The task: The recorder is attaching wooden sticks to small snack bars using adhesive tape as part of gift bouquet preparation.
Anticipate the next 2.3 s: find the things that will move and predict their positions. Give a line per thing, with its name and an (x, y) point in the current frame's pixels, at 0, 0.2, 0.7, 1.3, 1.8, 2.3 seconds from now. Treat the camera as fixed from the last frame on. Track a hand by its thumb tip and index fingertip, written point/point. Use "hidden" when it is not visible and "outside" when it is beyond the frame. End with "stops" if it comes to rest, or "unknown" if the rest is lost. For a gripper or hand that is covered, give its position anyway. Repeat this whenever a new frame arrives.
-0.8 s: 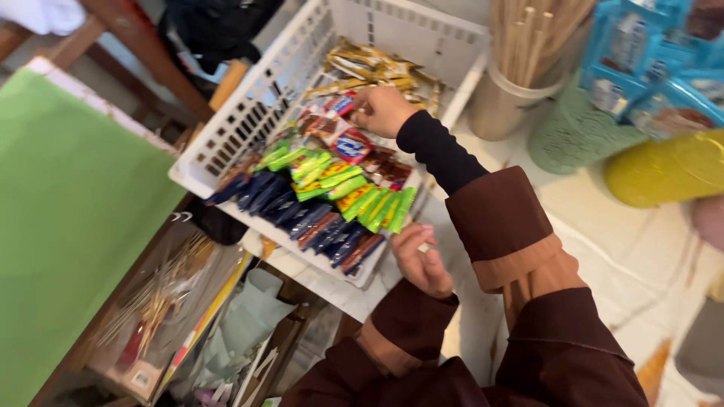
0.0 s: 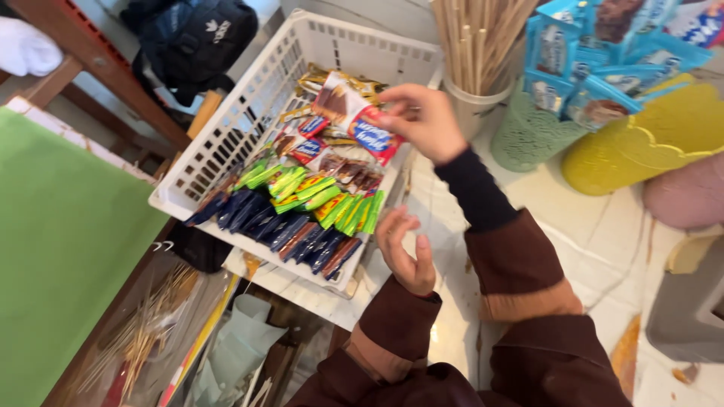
red and white snack packet: (356, 115) (420, 137) (434, 197) (448, 190) (442, 192) (422, 187)
left hand: (421, 235)/(412, 217) (432, 228)/(407, 198) (435, 225)/(410, 197) (457, 234)/(436, 190) (429, 228)/(424, 199) (416, 213)/(419, 200)
right hand: (384, 124)/(382, 103) (453, 157)/(455, 132) (458, 214)/(450, 186) (453, 209)/(455, 186) (455, 199)/(466, 170) (451, 140)/(451, 126)

